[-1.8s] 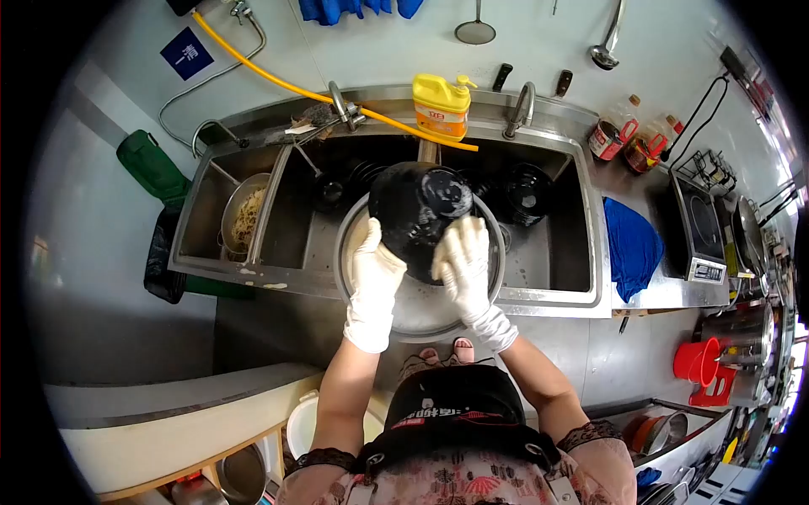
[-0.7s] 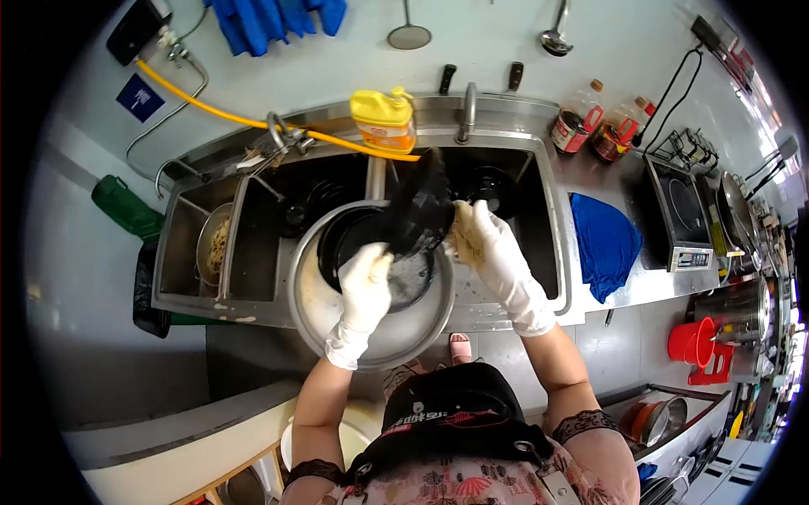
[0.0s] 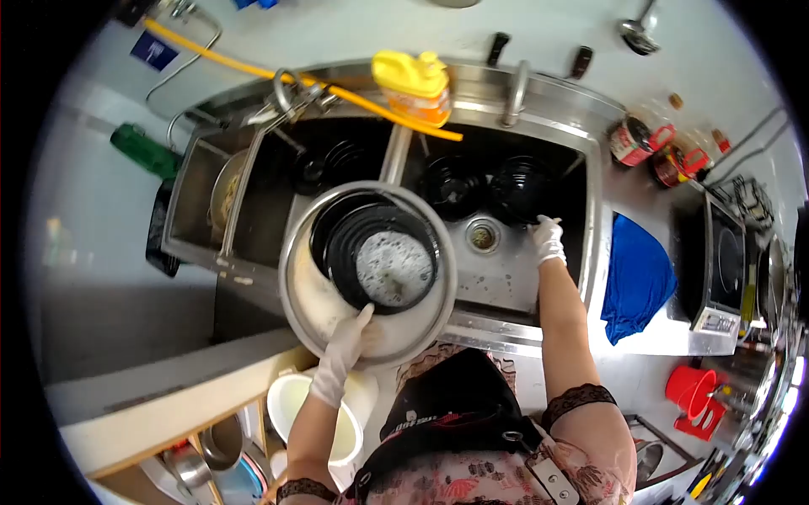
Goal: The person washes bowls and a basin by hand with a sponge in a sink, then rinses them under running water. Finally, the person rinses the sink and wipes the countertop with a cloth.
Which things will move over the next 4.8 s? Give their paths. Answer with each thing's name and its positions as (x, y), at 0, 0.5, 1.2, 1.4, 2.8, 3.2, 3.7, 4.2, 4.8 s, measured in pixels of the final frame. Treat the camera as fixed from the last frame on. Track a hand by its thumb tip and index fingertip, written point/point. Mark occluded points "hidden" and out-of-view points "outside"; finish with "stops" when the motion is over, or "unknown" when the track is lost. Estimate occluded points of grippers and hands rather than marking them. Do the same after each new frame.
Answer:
black bowl: (386, 264) (386, 264) (375, 278) (375, 276) (361, 260) (334, 246) (348, 257) (408, 216) (526, 190)
yellowish sponge: (452, 255) (380, 251) (382, 239) (381, 301) (316, 276) (387, 263) (365, 243) (462, 240) (492, 230)
left hand: (370, 306)/(375, 319) (375, 296)/(377, 303) (356, 308)/(357, 302) (356, 306)/(356, 306) (320, 277)/(325, 257) (272, 262)/(297, 242) (296, 274)/(308, 255) (371, 259)/(372, 250) (417, 299)/(415, 302)
right hand: (541, 212)/(542, 216) (394, 273)/(385, 255) (388, 257)/(380, 243) (377, 306)/(376, 295) (323, 312)/(306, 283) (385, 286)/(388, 240) (377, 266)/(369, 237) (472, 219)/(462, 221) (542, 213)/(540, 217)

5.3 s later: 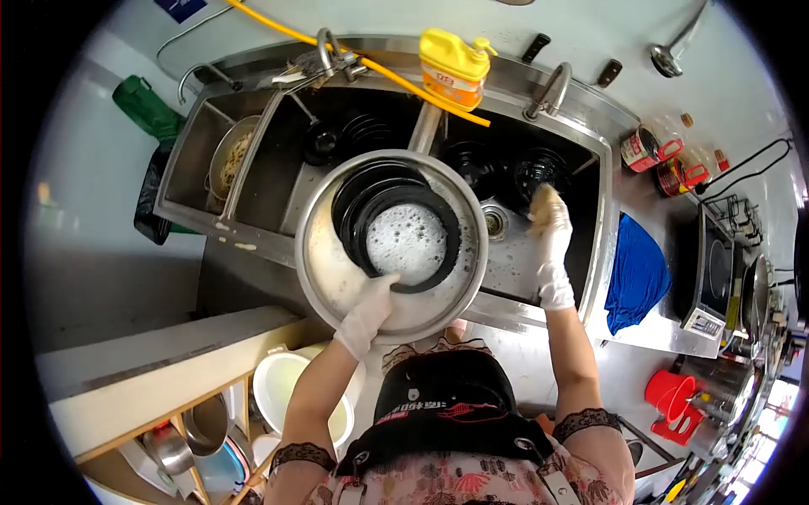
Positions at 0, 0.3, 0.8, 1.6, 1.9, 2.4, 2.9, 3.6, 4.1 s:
black bowl: (406, 240) (403, 236) (403, 244) (386, 242) (394, 219) (392, 213) (385, 206) (505, 170) (545, 181)
yellowish sponge: (541, 206) (416, 219) (377, 210) (405, 249) (399, 194) (451, 210) (419, 176) (530, 233) (548, 222)
left hand: (394, 282)/(394, 272) (381, 264)/(379, 261) (368, 253)/(384, 249) (363, 259)/(364, 240) (365, 217)/(369, 213) (330, 214)/(353, 201) (340, 217)/(348, 206) (468, 234)/(476, 223) (435, 281)/(432, 295)
right hand: (548, 200)/(537, 196) (427, 236)/(422, 224) (390, 232)/(380, 213) (406, 276)/(392, 251) (388, 243)/(388, 204) (448, 228)/(452, 191) (424, 206)/(422, 162) (559, 206)/(522, 208) (559, 203)/(553, 206)

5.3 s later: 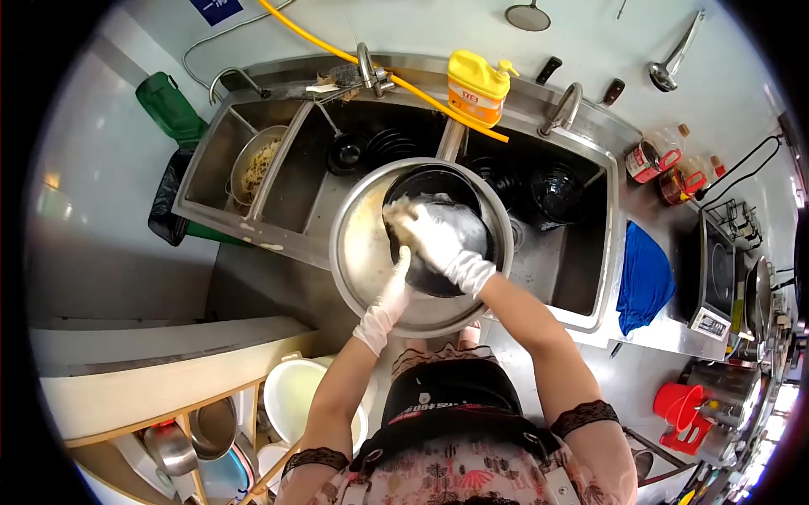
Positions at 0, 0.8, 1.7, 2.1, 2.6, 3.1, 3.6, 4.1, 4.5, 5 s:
black bowl: (439, 242) (433, 243) (438, 209) (423, 205) (421, 195) (473, 176) (560, 192) stops
yellowish sponge: (399, 216) (457, 238) (431, 170) (476, 206) (459, 171) (517, 191) (553, 216) (571, 230) (453, 212) (414, 212)
left hand: (402, 248)/(415, 248) (382, 248)/(394, 241) (397, 207)/(406, 206) (366, 199)/(384, 191) (379, 199)/(392, 185) (440, 195)/(442, 190) (538, 241)/(543, 232) (428, 259)/(436, 261) (417, 261)/(417, 254) (394, 240)/(413, 241)
right hand: (414, 232)/(403, 220) (452, 258)/(452, 244) (432, 212)/(422, 182) (473, 215)/(479, 179) (465, 195)/(458, 166) (526, 184)/(518, 177) (578, 217)/(582, 217) (585, 213)/(568, 218) (460, 233)/(456, 219) (423, 221)/(417, 203)

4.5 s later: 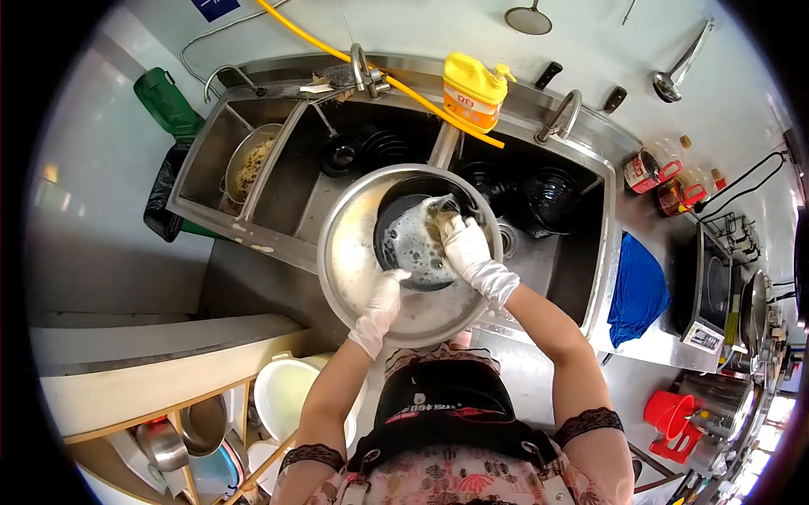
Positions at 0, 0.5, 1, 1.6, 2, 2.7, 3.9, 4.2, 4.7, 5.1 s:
black bowl: (421, 240) (421, 252) (429, 258) (424, 238) (427, 231) (411, 201) (525, 182) (555, 200) stops
black bowl: hidden (432, 199) (432, 199) (432, 199) (432, 199) (432, 199) (432, 199) (432, 199) (424, 219) (408, 229)
yellowish sponge: (442, 221) (403, 220) (383, 232) (410, 270) (458, 192) (431, 221) (547, 244) (546, 229) (544, 208) (434, 222)
left hand: (405, 269)/(405, 262) (380, 250)/(400, 250) (372, 253)/(392, 249) (375, 252)/(393, 252) (391, 234)/(393, 229) (362, 212)/(381, 196) (516, 236)/(531, 225) (428, 264)/(429, 281) (401, 255)/(400, 254) (379, 233)/(393, 233)
right hand: (449, 242)/(445, 228) (411, 229)/(406, 211) (391, 252)/(384, 231) (406, 295)/(404, 268) (440, 235)/(443, 196) (426, 247)/(431, 209) (553, 209)/(544, 208) (570, 220)/(573, 222) (546, 208)/(543, 197) (442, 242)/(436, 229)

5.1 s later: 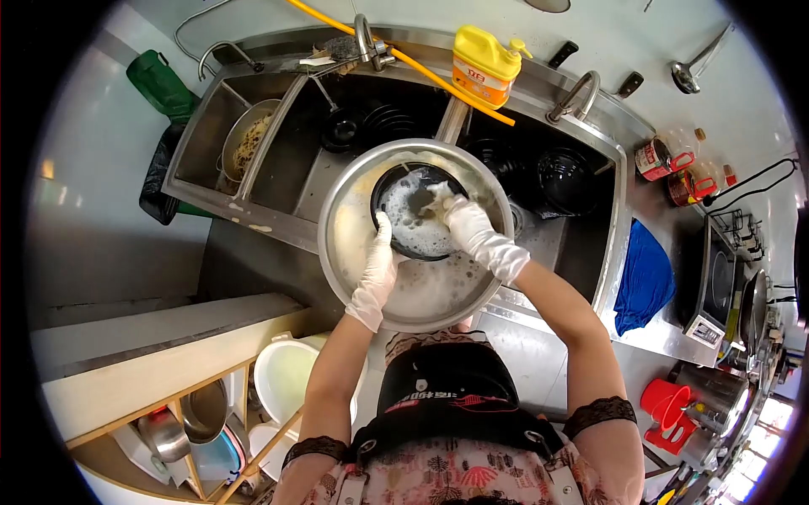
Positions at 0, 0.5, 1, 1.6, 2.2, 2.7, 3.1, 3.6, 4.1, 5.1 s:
black bowl: (420, 211) (414, 226) (389, 222) (425, 187) (404, 185) (406, 203) (445, 200) (547, 155) (561, 175) hidden
stack of black bowls: (387, 125) (387, 125) (387, 125) (387, 125) (387, 125) (387, 125) (387, 125) (387, 125) (387, 125) (388, 145)
yellowish sponge: (441, 201) (433, 181) (414, 236) (381, 197) (408, 194) (448, 220) (480, 214) (559, 207) hidden hidden
left hand: (384, 212)/(399, 212) (371, 225)/(387, 222) (348, 211)/(369, 206) (365, 198)/(376, 202) (360, 200)/(378, 186) (349, 206)/(362, 192) (381, 206)/(391, 205) (540, 210)/(544, 197) (337, 137)/(328, 134) (387, 184)/(383, 188)
right hand: (450, 222)/(443, 208) (437, 202)/(432, 187) (403, 260)/(397, 229) (386, 218)/(371, 188) (407, 240)/(396, 207) (458, 235)/(447, 216) (487, 207)/(482, 192) (567, 176)/(549, 171) (506, 198)/(506, 194) (374, 114)/(359, 103)

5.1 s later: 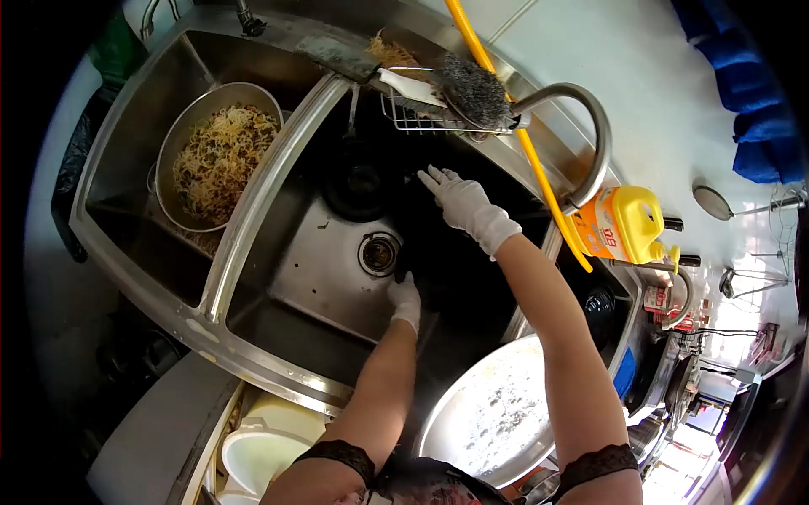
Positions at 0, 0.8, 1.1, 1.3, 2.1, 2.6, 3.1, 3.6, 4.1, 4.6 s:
stack of black bowls: (442, 246) (444, 238) (418, 237) (389, 227) (563, 472) (531, 442) (545, 455) (529, 438) (554, 464) (555, 460)
yellowish sponge: hidden (497, 257) (478, 256) (488, 277) (530, 364) (551, 416) (561, 431) (571, 446) (514, 460) (522, 442)
left hand: (409, 274)/(398, 272) (426, 257)/(423, 255) (404, 260)/(401, 257) (379, 254)/(379, 247) (468, 429)/(457, 417) (473, 441)/(460, 434) (491, 460)/(488, 458) (486, 452)/(471, 448) (508, 472)/(511, 459) (507, 473)/(506, 453)
right hand: (446, 203)/(424, 172) (491, 230)/(492, 223) (475, 228)/(475, 213) (456, 230)/(460, 197) (606, 443)/(641, 432) (560, 403)/(569, 389) (547, 432)/(561, 407) (565, 445)/(582, 434) (515, 463)/(513, 455) (527, 442)/(528, 432)

